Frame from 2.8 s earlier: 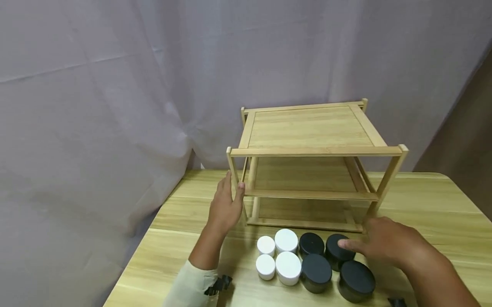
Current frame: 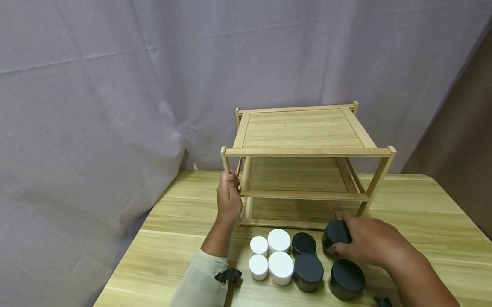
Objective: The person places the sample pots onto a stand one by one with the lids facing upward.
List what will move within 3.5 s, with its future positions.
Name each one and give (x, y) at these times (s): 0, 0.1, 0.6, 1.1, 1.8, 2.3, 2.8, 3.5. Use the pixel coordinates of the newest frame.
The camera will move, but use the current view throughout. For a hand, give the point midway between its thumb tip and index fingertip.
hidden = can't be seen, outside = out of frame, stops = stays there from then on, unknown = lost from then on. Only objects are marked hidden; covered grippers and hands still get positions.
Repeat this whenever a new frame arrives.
large black lidded pot: hidden (337, 235) (339, 229) (337, 218) (349, 211) (351, 206) (346, 210) (353, 184)

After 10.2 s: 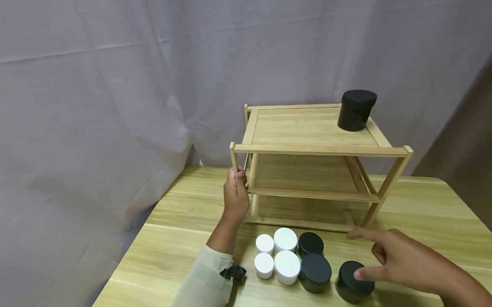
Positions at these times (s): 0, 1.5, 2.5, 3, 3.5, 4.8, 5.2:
large black lidded pot: (354, 281) (354, 281) (354, 281) (354, 281) (356, 280) (359, 271) (358, 265)
right hand: (356, 251) (368, 266) (365, 274) (365, 274) (367, 271) (370, 261) (368, 257)

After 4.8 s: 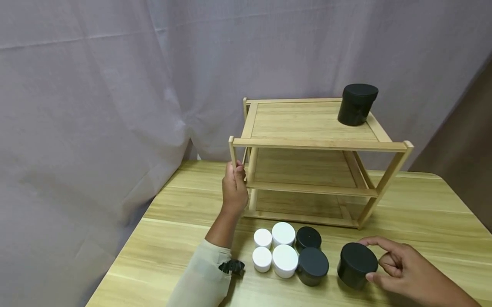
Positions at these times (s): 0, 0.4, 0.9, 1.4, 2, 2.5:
large black lidded pot: (357, 265) (356, 260) (357, 252) (360, 246) (368, 229) (367, 212)
right hand: (367, 256) (366, 251) (366, 246) (370, 237) (380, 222) (380, 206)

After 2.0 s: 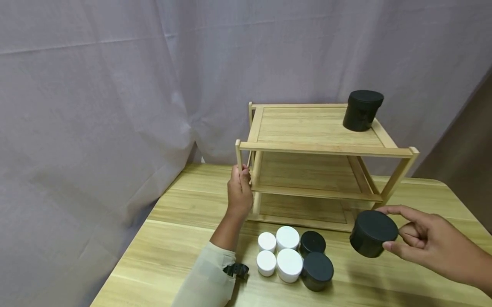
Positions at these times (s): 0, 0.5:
large black lidded pot: (373, 234) (372, 217)
right hand: (386, 226) (386, 210)

